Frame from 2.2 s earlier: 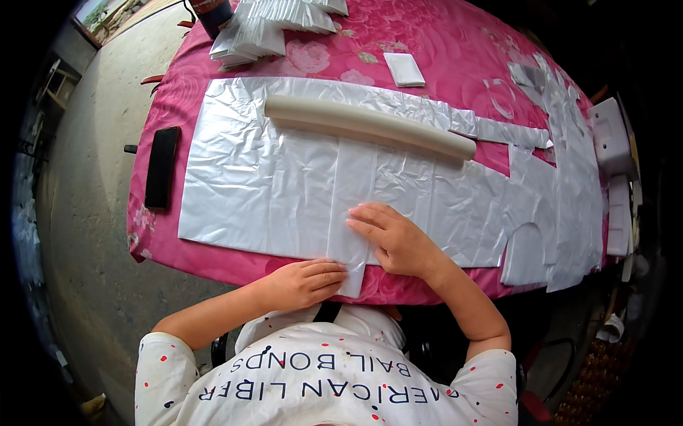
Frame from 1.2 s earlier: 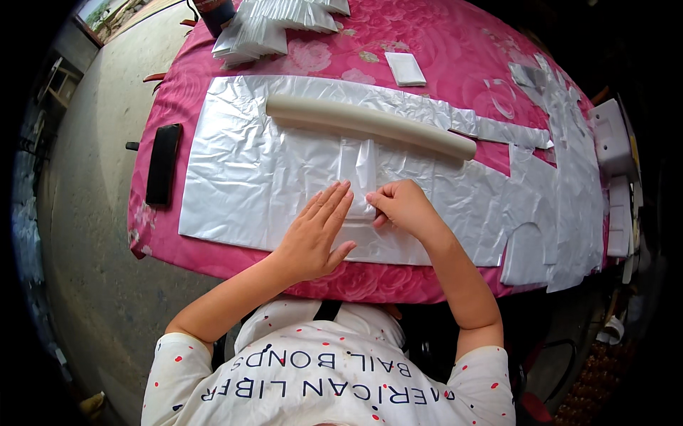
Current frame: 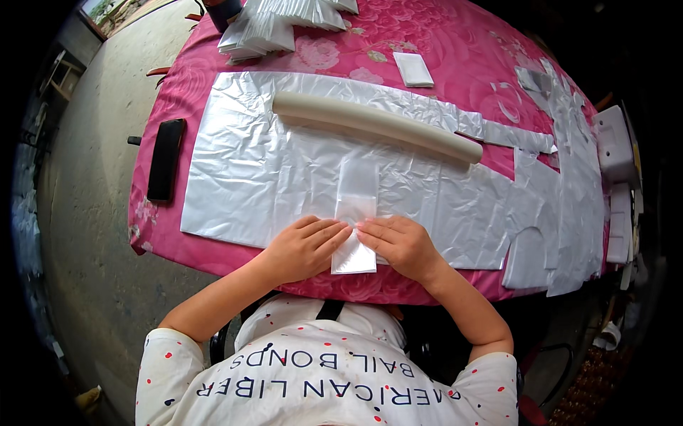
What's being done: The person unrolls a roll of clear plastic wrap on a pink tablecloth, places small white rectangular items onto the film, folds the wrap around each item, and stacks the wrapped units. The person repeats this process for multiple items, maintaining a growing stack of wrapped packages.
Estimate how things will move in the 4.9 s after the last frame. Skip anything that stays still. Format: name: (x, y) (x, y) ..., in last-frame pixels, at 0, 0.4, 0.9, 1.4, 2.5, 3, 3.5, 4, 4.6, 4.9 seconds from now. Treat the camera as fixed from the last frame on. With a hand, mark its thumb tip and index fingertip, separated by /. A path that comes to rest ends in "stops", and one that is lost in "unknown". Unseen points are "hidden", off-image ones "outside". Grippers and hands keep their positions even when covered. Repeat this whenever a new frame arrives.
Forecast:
white plastic roller tube: (379, 122) (379, 122) (379, 122) (379, 122) (379, 122) (379, 122) (379, 122) (379, 122) (422, 185) (439, 198)
translucent white plastic bag: (355, 220) (360, 220) (359, 191) (366, 188) (337, 189) (348, 153) (361, 112) (419, 72) stops
left hand: (326, 253)/(347, 229) (330, 244)/(352, 222) (338, 200)/(320, 161) (375, 208)/(373, 162) (287, 295)/(298, 290) (261, 300)/(262, 297) (280, 293)/(279, 268) (287, 291)/(290, 266) (403, 250)/(417, 202) (430, 263)/(442, 216)
right hand: (373, 244)/(363, 234) (380, 242)/(370, 231) (372, 195)/(380, 211) (373, 194)/(381, 210) (314, 212)/(323, 167) (249, 305)/(236, 271) (381, 118)/(382, 117) (420, 85)/(433, 73) (430, 245)/(439, 217) (511, 217)/(518, 200)

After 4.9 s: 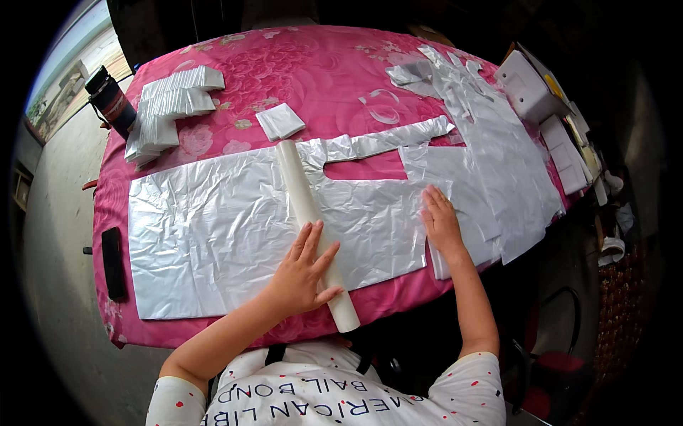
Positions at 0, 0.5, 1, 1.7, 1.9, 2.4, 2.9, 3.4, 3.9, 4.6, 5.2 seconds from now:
white plastic roller tube: (314, 232) (324, 237) (313, 236) (325, 243) (322, 244) (316, 243) (314, 241) (314, 241) (314, 241) (314, 241) (312, 247)
translucent white plastic bag: (267, 226) (277, 227) (283, 236) (266, 234) (255, 236) (261, 232) (263, 229) (259, 224) (272, 202) (239, 231) (251, 227)
left hand: (342, 288)/(337, 244) (356, 293)/(352, 252) (275, 270)/(280, 268) (229, 251)/(235, 225) (306, 257)/(305, 224) (314, 258)/(305, 226) (311, 259)/(304, 226) (315, 259)/(307, 225) (324, 258)/(313, 226) (287, 220)/(286, 189) (288, 190)/(293, 172)
right hand: (424, 212)/(426, 193) (466, 211)/(471, 209) (317, 323)/(316, 300) (336, 323)/(360, 315) (335, 324)/(359, 317) (313, 232)/(337, 237) (384, 128)/(375, 119) (428, 40)/(420, 17) (158, 198)/(153, 170) (472, 127)/(452, 120) (336, 273)/(330, 239)

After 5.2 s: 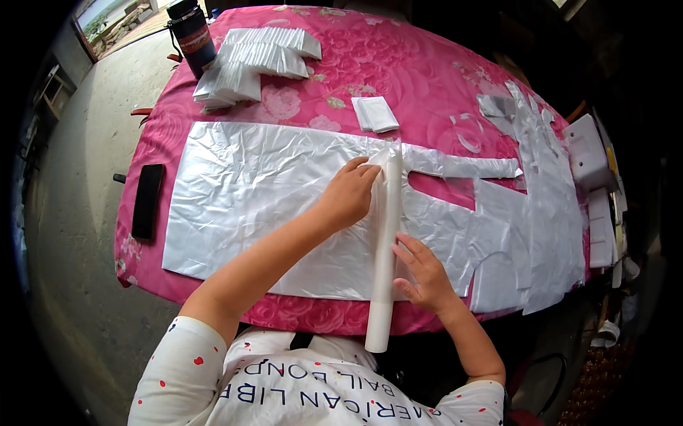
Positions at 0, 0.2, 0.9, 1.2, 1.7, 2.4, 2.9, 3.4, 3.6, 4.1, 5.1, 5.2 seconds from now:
white plastic roller tube: (386, 250) (378, 250) (259, 231) (224, 228) (192, 227) (251, 218) (274, 234) (286, 235) (286, 245) (281, 289) (270, 324) (267, 335)
translucent white plastic bag: (304, 204) (289, 207) (240, 210) (210, 202) (194, 208) (264, 189) (285, 209) (294, 219) (296, 228) (303, 253) (400, 222) (395, 226)
left hand: (366, 184)/(376, 168) (337, 175)/(347, 158) (197, 271)/(194, 247) (209, 303)/(195, 275) (217, 317)/(203, 286) (245, 332)/(270, 314) (271, 324)/(282, 303) (250, 284)/(277, 287) (256, 287)/(273, 298) (258, 334)/(261, 334) (237, 360)/(241, 352) (228, 365)/(233, 353)
right hand: (395, 280)/(396, 245) (380, 284)/(380, 246) (285, 256)/(272, 221) (212, 247)/(199, 216) (186, 202)/(204, 163) (245, 198)/(248, 175) (259, 223)/(270, 203) (261, 245)/(275, 229) (265, 246)/(280, 229) (363, 183)/(354, 184) (456, 164)/(453, 167) (453, 162)/(449, 165)

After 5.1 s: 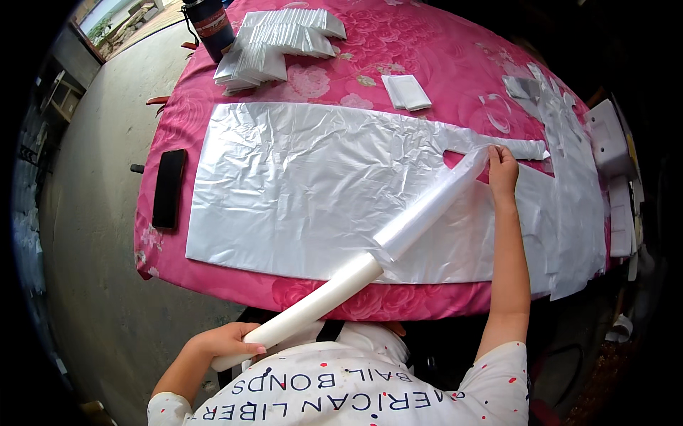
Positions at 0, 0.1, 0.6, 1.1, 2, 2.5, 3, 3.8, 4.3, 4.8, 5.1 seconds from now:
white plastic roller tube: (301, 312) (299, 323) (368, 245) (368, 243) (379, 220) (396, 157) stops
translucent white plastic bag: (432, 204) (428, 208) (386, 200) (380, 196) (376, 239) (371, 243) (374, 249) (380, 207) (380, 205) (380, 210) (366, 252)
left hand: (266, 351)/(270, 342) (257, 356)/(262, 343) (357, 285)/(366, 258) (367, 323)/(380, 278) (366, 325)/(380, 284) (338, 317)/(357, 298) (352, 310)/(373, 272) (373, 272)/(372, 224) (362, 255)/(367, 219) (355, 249)/(369, 227) (340, 289)/(363, 265)
right hand: (488, 145)/(484, 148) (485, 143)/(481, 146) (414, 139)/(413, 143) (378, 255)/(376, 217) (396, 234)/(389, 206) (396, 243)/(375, 220) (388, 267)/(376, 251) (384, 230)/(389, 233) (383, 244)/(378, 211) (397, 229)/(383, 215) (381, 272)/(371, 262)

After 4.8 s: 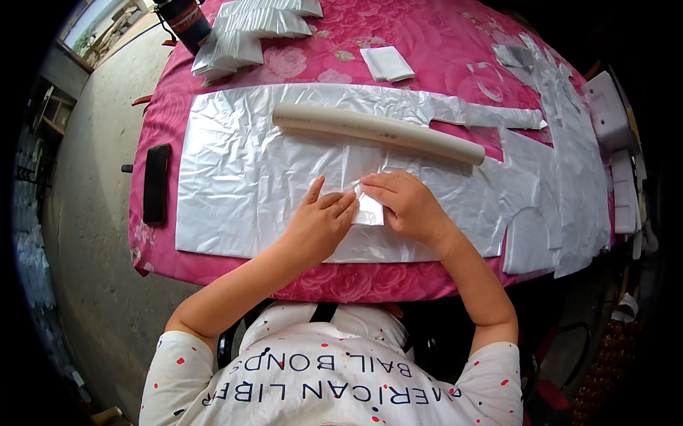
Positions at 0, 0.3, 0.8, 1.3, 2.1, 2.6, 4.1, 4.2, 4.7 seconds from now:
white plastic roller tube: (381, 129) (381, 129) (381, 129) (381, 129) (381, 129) (381, 129) (375, 130) (379, 143) (403, 186)
translucent white plastic bag: (364, 186) (351, 231) (347, 206) (348, 205) (352, 206) (282, 275) (409, 66) stops
left hand: (343, 228)/(356, 205) (330, 272)/(351, 245) (334, 227)/(320, 186) (341, 221)/(323, 169) (365, 254)/(350, 194) (271, 305)/(282, 306) (308, 259)/(302, 218) (319, 264)/(318, 222) (414, 266)/(422, 214)
right hand: (385, 206)/(369, 191) (371, 251)/(359, 241) (363, 212)/(368, 220) (361, 207)/(371, 221) (375, 220)/(381, 202) (263, 285)/(259, 235) (414, 137)/(423, 123) (430, 185)/(447, 166) (475, 216)/(482, 191)

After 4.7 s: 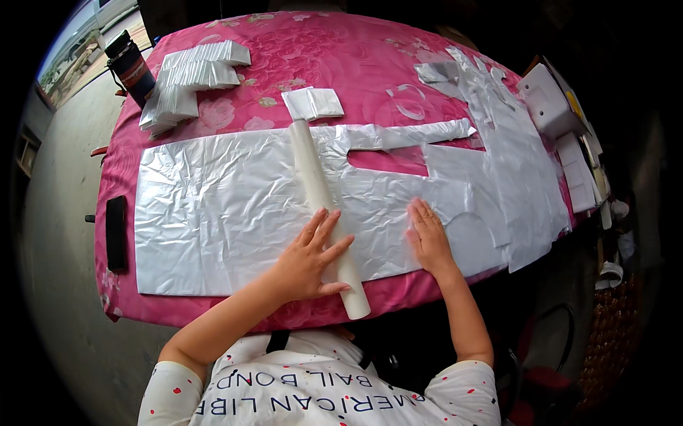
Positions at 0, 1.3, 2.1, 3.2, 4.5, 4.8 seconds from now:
white plastic roller tube: (326, 216) (335, 228) stops
left hand: (350, 288)/(350, 240) (188, 244)/(190, 240) (322, 248)/(321, 212) (325, 250)/(320, 213) (260, 233)/(255, 216) (259, 229)/(252, 214)
right hand: (410, 232)/(413, 207) (348, 305)/(369, 287) (337, 312)/(361, 309) (492, 116)/(483, 107) (471, 139)/(444, 127) (412, 212)/(403, 204)

